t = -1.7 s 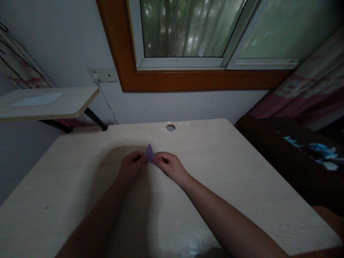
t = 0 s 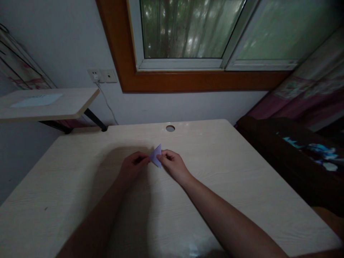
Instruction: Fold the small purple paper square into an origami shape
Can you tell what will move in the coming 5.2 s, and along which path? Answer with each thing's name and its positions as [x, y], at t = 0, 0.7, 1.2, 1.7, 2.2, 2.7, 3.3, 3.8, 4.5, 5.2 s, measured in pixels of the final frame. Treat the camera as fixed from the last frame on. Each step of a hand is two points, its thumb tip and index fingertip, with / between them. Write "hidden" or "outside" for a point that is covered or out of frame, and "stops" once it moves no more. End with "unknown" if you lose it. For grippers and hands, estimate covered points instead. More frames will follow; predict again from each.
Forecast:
small purple paper square: [156, 156] [155, 158] [157, 161] [157, 163] [157, 165] [156, 162] [154, 166] [154, 168] [140, 154] [155, 158]
left hand: [150, 160]/[148, 160] [151, 161]/[150, 164] [152, 163]/[151, 166] [152, 164]/[151, 168] [152, 164]/[151, 169] [151, 163]/[149, 167] [152, 161]/[151, 163] [150, 160]/[148, 162] [132, 149]/[133, 150] [145, 157]/[144, 158]
right hand: [158, 156]/[159, 160] [157, 157]/[156, 159] [155, 159]/[154, 161] [158, 156]/[158, 161] [157, 156]/[156, 158] [166, 149]/[162, 154] [155, 160]/[155, 164] [154, 163]/[153, 166] [159, 155]/[158, 159] [161, 154]/[158, 156]

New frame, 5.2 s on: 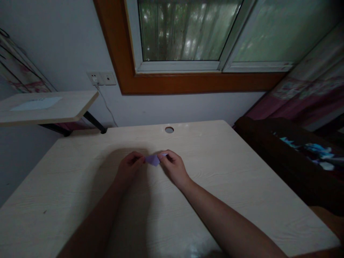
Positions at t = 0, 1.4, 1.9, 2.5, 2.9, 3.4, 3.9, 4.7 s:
small purple paper square: [154, 160] [153, 161] [152, 164] [151, 165] [150, 163] [150, 164] [150, 166] [152, 159]
left hand: [144, 158]/[143, 160] [142, 155]/[142, 156] [149, 162]/[149, 163] [150, 163]/[149, 166] [146, 160]/[145, 163] [147, 161]/[146, 164] [149, 163]/[148, 165] [139, 155]/[140, 156]
right hand: [159, 156]/[157, 158] [158, 156]/[157, 158] [155, 160]/[154, 161] [154, 163]/[152, 163] [159, 158]/[158, 159] [154, 160]/[154, 160] [154, 161]/[152, 163] [160, 155]/[158, 156]

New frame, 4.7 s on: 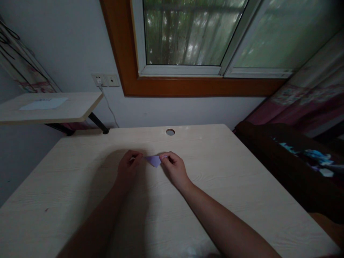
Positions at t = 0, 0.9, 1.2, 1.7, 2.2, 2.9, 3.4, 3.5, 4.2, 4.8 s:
left hand: [141, 156]/[142, 157] [152, 165]/[151, 168] [149, 163]/[148, 166] [147, 161]/[147, 163] [148, 162]/[147, 165] [142, 158]/[142, 162] [145, 159]/[145, 162] [145, 159]/[145, 162] [150, 163]/[150, 164] [151, 164]/[150, 166]
right hand: [162, 157]/[160, 158] [156, 165]/[154, 165] [159, 162]/[158, 163] [157, 160]/[157, 160] [158, 161]/[156, 163] [164, 154]/[162, 156] [162, 158]/[166, 149] [163, 157]/[166, 149] [160, 160]/[159, 153] [155, 165]/[154, 166]

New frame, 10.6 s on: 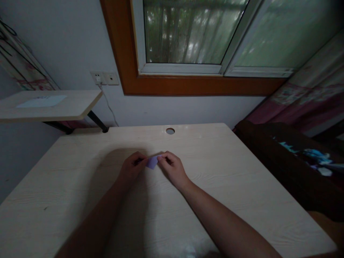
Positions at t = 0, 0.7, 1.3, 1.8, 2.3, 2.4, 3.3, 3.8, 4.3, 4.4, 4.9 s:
left hand: [147, 160]/[145, 163] [143, 157]/[142, 161] [142, 155]/[142, 153] [153, 165]/[153, 155] [153, 165]/[153, 156] [153, 165]/[153, 156] [147, 162]/[150, 161] [148, 159]/[147, 164] [148, 160]/[149, 164] stops
right hand: [159, 158]/[158, 161] [164, 154]/[164, 158] [165, 153]/[165, 158] [164, 154]/[164, 158] [163, 154]/[163, 159] [163, 155]/[163, 159] [159, 158]/[159, 162] [157, 161]/[159, 165] [156, 163]/[158, 167] [156, 163]/[158, 168] [158, 160]/[159, 164]

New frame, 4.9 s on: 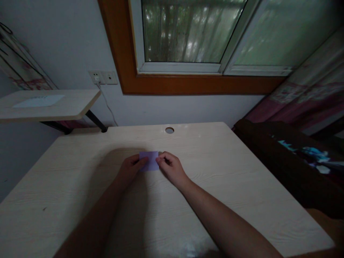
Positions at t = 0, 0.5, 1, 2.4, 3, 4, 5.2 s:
left hand: [147, 159]/[148, 161] [146, 157]/[145, 164] [145, 157]/[145, 162] [143, 162]/[152, 157] [144, 165]/[151, 157] [147, 162]/[149, 159] [151, 164]/[147, 148]
right hand: [157, 159]/[158, 163] [161, 155]/[160, 159] [162, 155]/[161, 158] [162, 155]/[161, 158] [162, 155]/[161, 160] [157, 160]/[154, 154] [155, 160]/[159, 153]

